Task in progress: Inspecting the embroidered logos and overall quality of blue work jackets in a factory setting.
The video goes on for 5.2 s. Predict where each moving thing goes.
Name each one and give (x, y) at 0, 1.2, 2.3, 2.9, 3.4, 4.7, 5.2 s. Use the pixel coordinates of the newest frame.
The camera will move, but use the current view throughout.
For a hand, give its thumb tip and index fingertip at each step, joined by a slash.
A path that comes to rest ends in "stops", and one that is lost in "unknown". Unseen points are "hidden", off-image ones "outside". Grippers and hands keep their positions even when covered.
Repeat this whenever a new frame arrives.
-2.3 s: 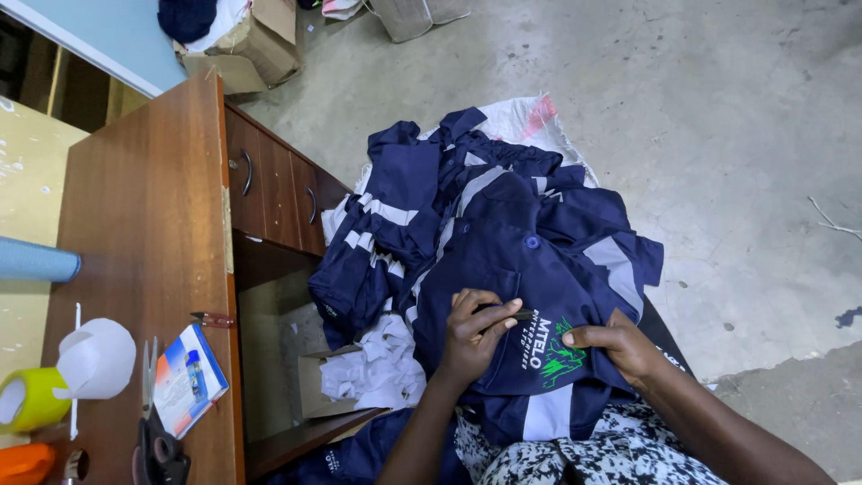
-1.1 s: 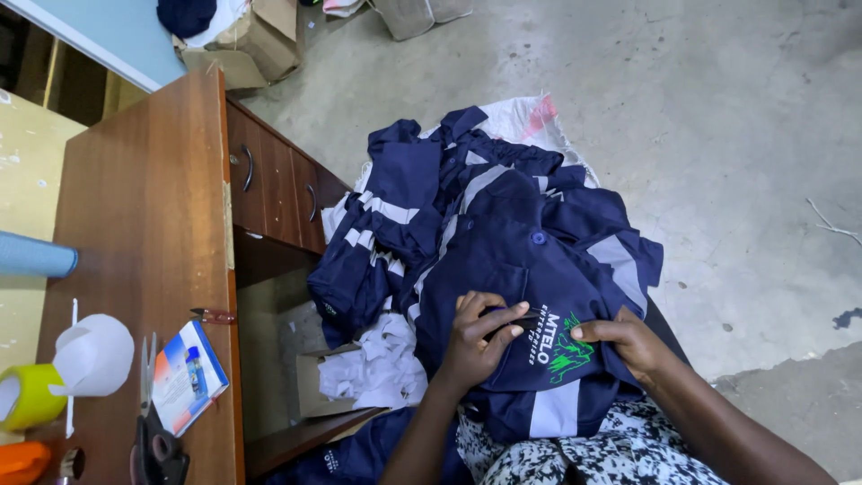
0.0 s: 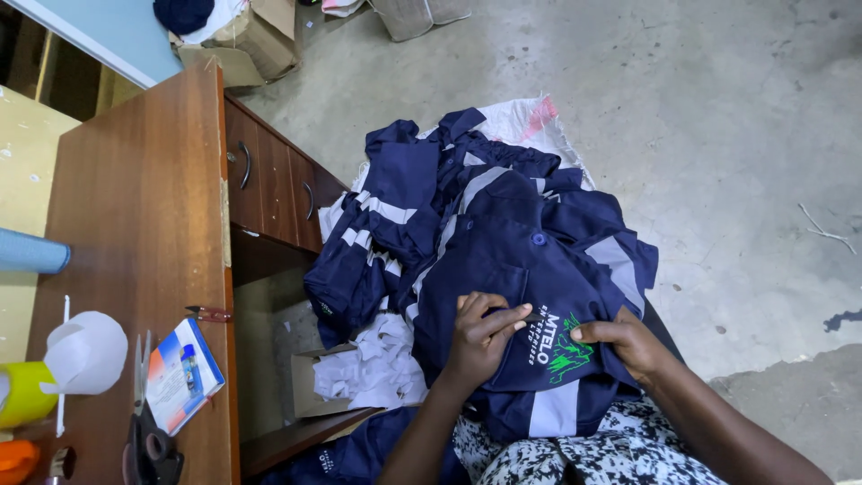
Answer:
right hand: (573, 336)/(560, 306) (577, 336)/(561, 310) (572, 336)/(557, 314) (573, 338)/(560, 315) (572, 337)/(559, 318) (587, 329)/(572, 311) (590, 330)/(576, 312)

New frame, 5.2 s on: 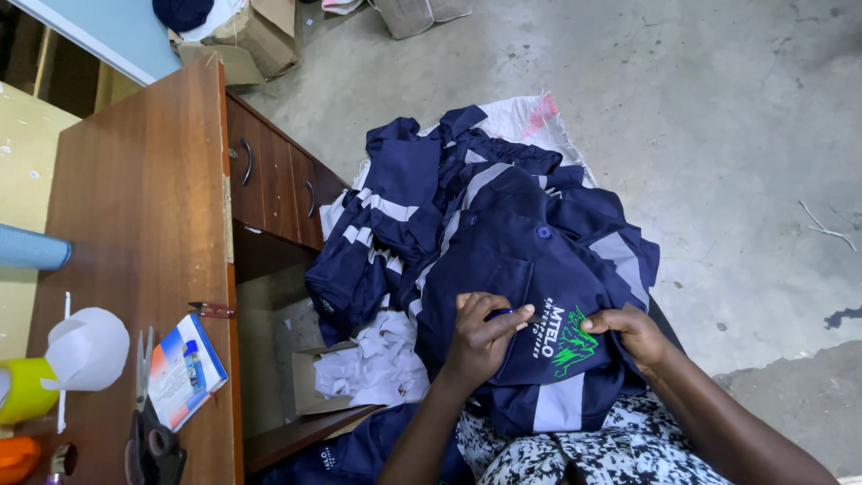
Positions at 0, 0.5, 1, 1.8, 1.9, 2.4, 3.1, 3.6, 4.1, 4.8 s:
small thread snips: (523, 318) (517, 327) (522, 328) (521, 324) (524, 324) (519, 321) (514, 335) stops
left hand: (523, 323)/(531, 311) (516, 335)/(524, 314) (522, 333)/(529, 315) (524, 328)/(528, 311) (524, 328)/(528, 307) (523, 325)/(529, 308) (514, 343)/(519, 321) (514, 342)/(522, 319) (519, 336)/(525, 314) (513, 339)/(518, 316)

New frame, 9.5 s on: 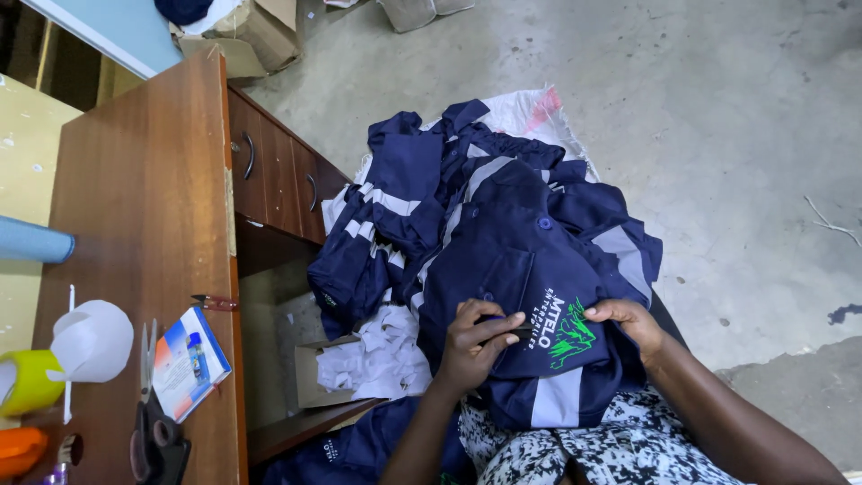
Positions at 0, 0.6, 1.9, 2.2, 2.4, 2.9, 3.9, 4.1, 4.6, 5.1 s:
navy work jacket with embroidered logo: (535, 290) (536, 290) (547, 285) (548, 287) (550, 281) (547, 271) stops
small thread snips: (517, 330) (515, 328) (472, 406) (450, 281) (472, 291) (529, 315) (535, 310) (530, 308) (534, 306) (534, 313)
left hand: (516, 337)/(522, 316) (512, 334)/(518, 316) (506, 420)/(541, 430) (474, 279)/(481, 258) (502, 274)/(514, 242) (535, 324)/(540, 300) (542, 315)/(544, 292) (531, 313)/(531, 290) (537, 311)/(544, 294) (536, 320)/(536, 293)
right hand: (588, 317)/(570, 317) (590, 314)/(577, 313) (579, 315)/(567, 286) (577, 329)/(566, 328) (574, 327)/(562, 303) (580, 300)/(587, 311) (580, 304)/(571, 273) (576, 304)/(567, 282) (579, 306)/(577, 267) (579, 304)/(573, 302)

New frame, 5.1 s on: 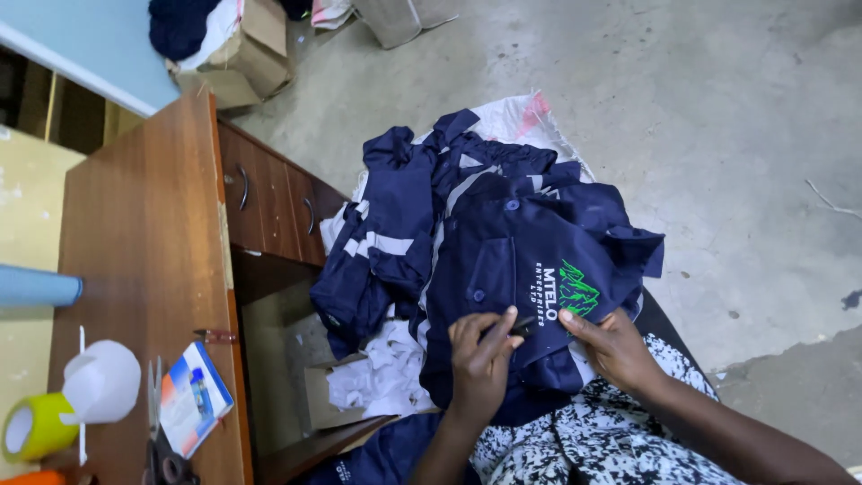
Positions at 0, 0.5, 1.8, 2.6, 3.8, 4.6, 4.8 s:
left hand: (516, 334)/(513, 308) (516, 336)/(523, 314) (520, 334)/(523, 312) (520, 331)/(525, 316) stops
right hand: (559, 315)/(553, 313) (562, 314)/(571, 330) (554, 320)/(551, 285) (557, 321)/(548, 292) (557, 330)/(548, 307) (553, 335)/(584, 352) (553, 335)/(601, 357)

